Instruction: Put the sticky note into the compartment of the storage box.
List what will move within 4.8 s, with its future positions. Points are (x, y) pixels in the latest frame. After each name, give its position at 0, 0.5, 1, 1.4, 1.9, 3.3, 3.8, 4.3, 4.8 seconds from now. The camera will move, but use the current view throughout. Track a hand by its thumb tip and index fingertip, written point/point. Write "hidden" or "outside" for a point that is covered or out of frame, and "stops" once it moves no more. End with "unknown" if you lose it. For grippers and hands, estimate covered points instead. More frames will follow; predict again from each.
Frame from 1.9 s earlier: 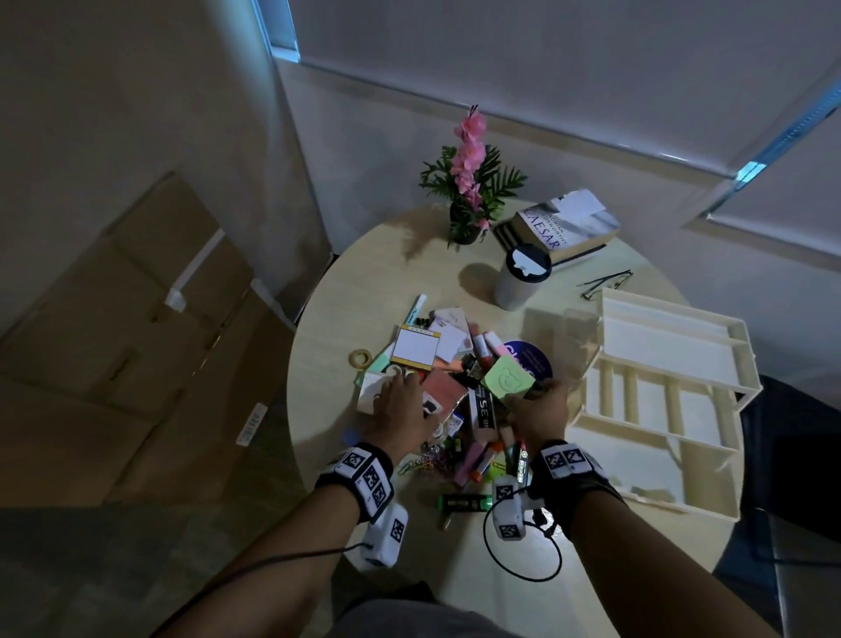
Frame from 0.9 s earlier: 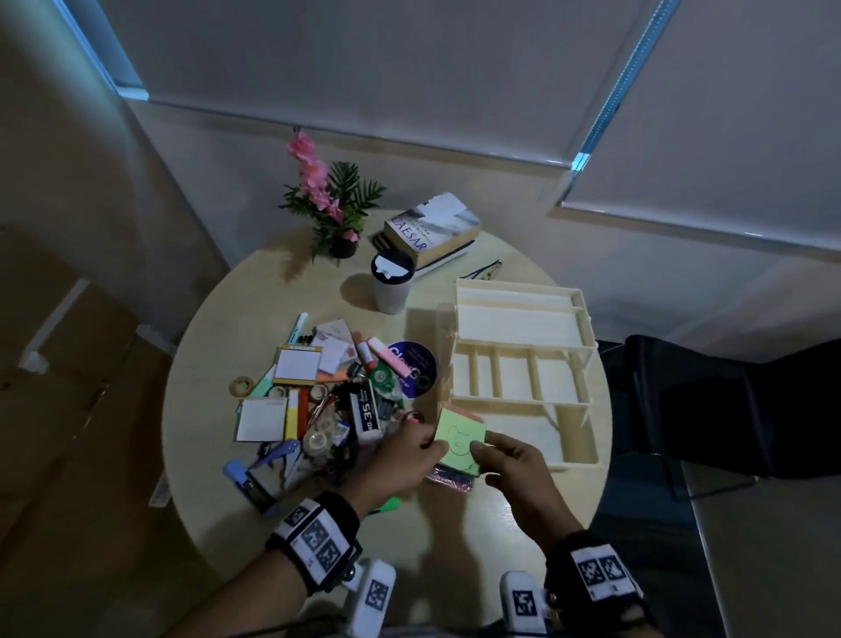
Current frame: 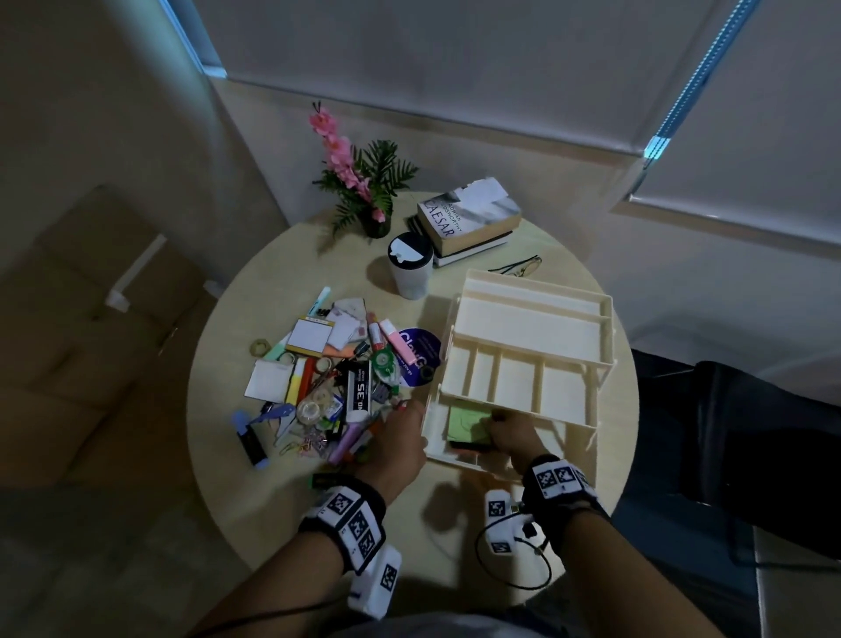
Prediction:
green sticky note pad: (469, 425) (451, 419) stops
pink sticky note pack in clear wrap: (469, 445) (450, 440) (448, 438) hidden hidden hidden hidden hidden hidden
white sticky note pad: (269, 380) (269, 380) (269, 380) (286, 376) (285, 374) (253, 376) (331, 436) (412, 451) (447, 454)
yellow-edged white sticky note pad: (310, 335) (310, 335) (310, 335) (310, 335) (311, 333) (337, 331) (390, 447) (443, 461) (464, 462)
left hand: (415, 441)/(424, 422) (413, 439)/(426, 420) (349, 408)/(351, 397) (255, 392)/(277, 360) (265, 385)/(278, 360) (233, 356)/(234, 350) (331, 408)/(332, 391) (425, 422)/(430, 404) (450, 422)/(449, 424)
right hand: (487, 425)/(486, 421) (471, 419)/(469, 420) (480, 429)/(473, 434) (362, 422)/(357, 425) (329, 333)/(341, 321) (330, 335)/(339, 318) (382, 450)/(389, 422) (431, 450)/(438, 431) (484, 455)/(478, 435)

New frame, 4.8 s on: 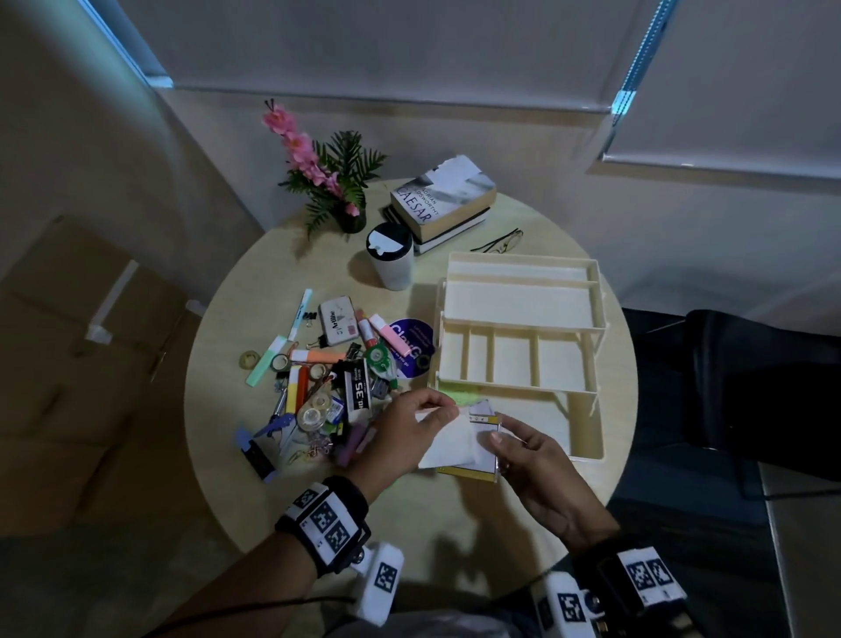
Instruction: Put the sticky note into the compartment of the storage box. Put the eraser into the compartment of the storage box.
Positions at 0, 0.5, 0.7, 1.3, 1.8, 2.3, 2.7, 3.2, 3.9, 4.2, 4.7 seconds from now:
white sticky note pad: (453, 441) (479, 424) (478, 422) (467, 403) (455, 398) stops
yellow-edged white sticky note pad: (472, 446) (491, 431) (490, 427) (466, 410) (456, 406) stops
black and white boxed eraser: (356, 389) (356, 389) (356, 389) (356, 389) (356, 389) (356, 389) (355, 385) (359, 373) (393, 378) (396, 383) (407, 401)
left hand: (452, 408)/(452, 411) (478, 394)/(474, 394) (487, 396)/(484, 394) (440, 426)/(430, 409) (431, 428)/(424, 411) (290, 424)/(295, 420) (259, 415)/(265, 411) (254, 381)/(258, 369) (335, 337)/(330, 307) (339, 343)/(336, 305) (338, 352)/(332, 318)
right hand: (490, 437)/(482, 417) (507, 418)/(496, 412) (492, 420)/(488, 412) (479, 395)/(480, 396) (465, 390)/(473, 399) (366, 403)/(374, 401) (344, 406)/(362, 395) (350, 393)/(373, 389) (406, 383)/(387, 373) (408, 390)/(391, 382) (421, 407)/(406, 401)

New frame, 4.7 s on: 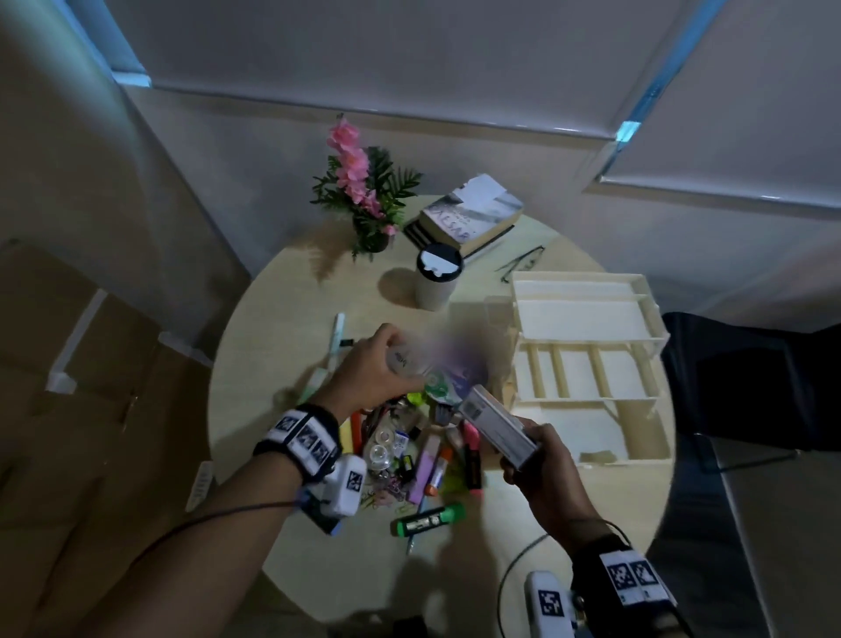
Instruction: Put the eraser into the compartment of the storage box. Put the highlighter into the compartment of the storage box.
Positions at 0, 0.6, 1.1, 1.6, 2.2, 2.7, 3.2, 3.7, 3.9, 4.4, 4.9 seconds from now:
black and white boxed eraser: (499, 428) (585, 420) (556, 415) stops
white Artline case: (407, 359) (517, 444) (544, 445) (636, 437) (606, 427) (619, 425) (611, 418) stops
black highlighter with green cap: (427, 521) (427, 521) (427, 521) (427, 521) (427, 521) (427, 521) (427, 521) (427, 521) (437, 521) (441, 515) (537, 408)
black highlighter with pink cap: (473, 458) (473, 458) (473, 458) (473, 458) (473, 458) (473, 458) (473, 458) (473, 446) (475, 451) (497, 449) (647, 370)
left hand: (425, 383)/(408, 346) (546, 475)/(529, 434) (585, 482)/(558, 436) (675, 464)/(646, 423) (609, 424)/(625, 416) (653, 436)/(636, 413) (411, 492)/(417, 487) (413, 552)/(411, 524) (429, 548)/(425, 512) (439, 546)/(417, 535) (552, 438)/(540, 424)
right hand: (526, 433)/(501, 428) (592, 424)/(597, 426) (558, 425)/(558, 430) (679, 451)/(679, 451) (668, 471)/(664, 456) (666, 467)/(661, 447) (500, 486)/(491, 471) (469, 471)/(470, 445) (474, 482)/(478, 465) (503, 491)/(511, 472) (653, 399)/(655, 387)

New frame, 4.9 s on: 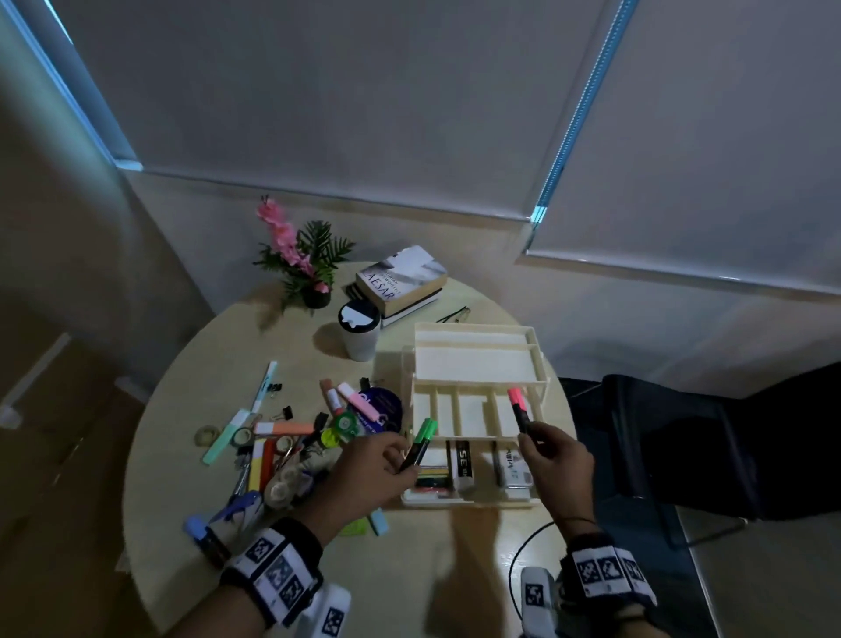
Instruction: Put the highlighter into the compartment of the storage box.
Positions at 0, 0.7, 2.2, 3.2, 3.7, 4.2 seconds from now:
black highlighter with green cap: (418, 445) (493, 414) (515, 404) (517, 412) stops
black highlighter with pink cap: (522, 413) (504, 410) (504, 400) (504, 412) stops
pastel blue highlighter: (377, 520) (377, 520) (377, 520) (377, 520) (377, 520) (368, 499)
left hand: (419, 469)/(413, 457) (504, 431)/(490, 425) (521, 428)/(527, 412) (380, 399)/(386, 395) (237, 456)/(240, 443) (218, 451)/(219, 440)
right hand: (523, 439)/(525, 428) (519, 432)/(505, 416) (531, 426)/(513, 421) (457, 339)/(447, 334) (342, 430)/(356, 427) (346, 491)/(365, 483)

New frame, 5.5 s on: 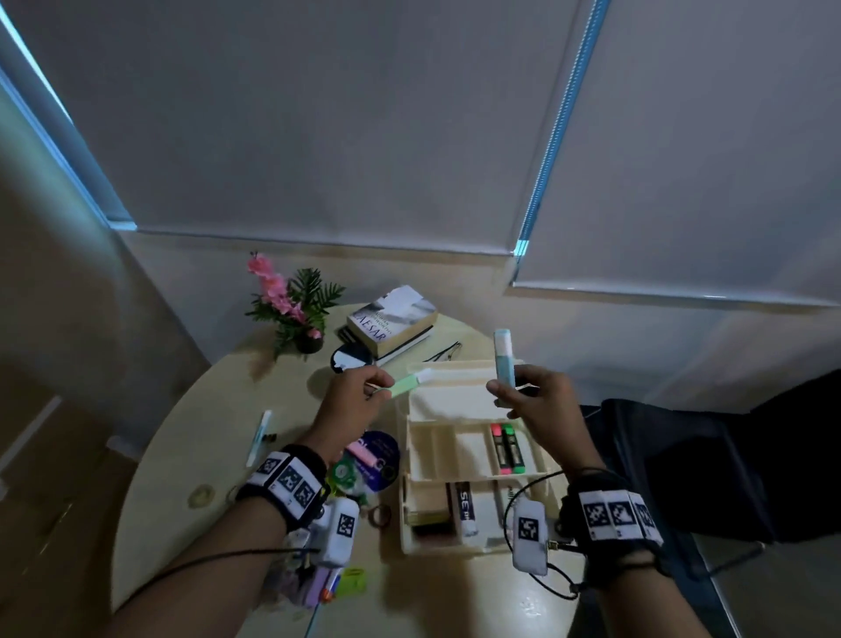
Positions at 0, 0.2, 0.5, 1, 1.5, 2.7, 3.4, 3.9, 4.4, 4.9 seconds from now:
pastel green highlighter: (405, 384) (430, 385) (434, 391) (450, 393) stops
pastel blue highlighter: (505, 362) (515, 365) (527, 371) (509, 375) (501, 391) (490, 390) (492, 386) stops
pastel pink highlighter: (363, 455) (363, 455) (363, 455) (363, 455) (363, 455) (363, 455) (363, 455) (363, 455) (350, 444) (355, 439)
left hand: (385, 394)/(391, 390) (407, 389)/(419, 388) (411, 393)/(424, 394) (426, 406)/(441, 404) (434, 403)/(435, 406) (448, 413)/(440, 395) (439, 430)/(432, 406) (265, 486)/(274, 467) (266, 488)/(279, 472) (276, 487)/(282, 476)
right hand: (489, 385)/(496, 375) (514, 387)/(518, 370) (537, 387)/(536, 375) (522, 389)/(519, 375) (530, 391)/(514, 388) (520, 386)/(523, 388) (519, 391)/(510, 386) (393, 419)/(386, 417) (366, 455)/(370, 451) (357, 445)/(369, 455)

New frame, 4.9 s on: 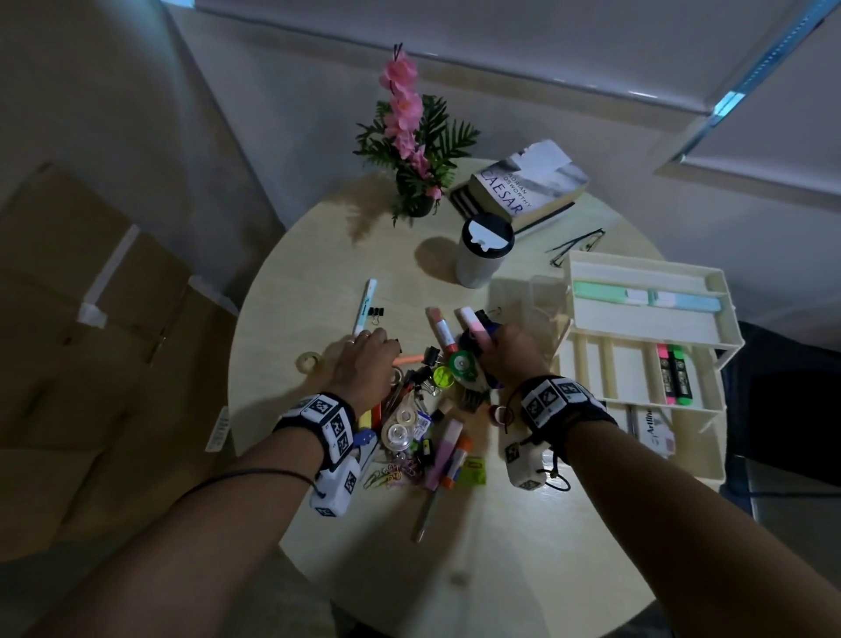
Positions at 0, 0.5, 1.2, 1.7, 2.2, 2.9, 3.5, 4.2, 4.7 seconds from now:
pastel orange highlighter: (403, 359) (412, 325) (611, 275) (632, 311) (620, 307) (628, 312) (651, 268) (626, 312) (627, 312)
pastel pink highlighter: (477, 330) (506, 258) outside outside (706, 310) (698, 307) (703, 306) (682, 314) (681, 316)
left hand: (389, 369)/(395, 357) (395, 336)/(399, 332) (584, 298)/(601, 269) (624, 321)/(627, 312) (609, 324)/(620, 301) (616, 322)/(618, 298) (646, 289)/(642, 282) (630, 322)/(625, 302) (628, 321)/(621, 306)
right hand: (480, 338)/(492, 350) (518, 300)/(518, 292) outside outside (735, 323)/(732, 309) (730, 326)/(734, 320) (738, 325)/(738, 322) (718, 314)/(723, 324) (710, 316)/(722, 307)

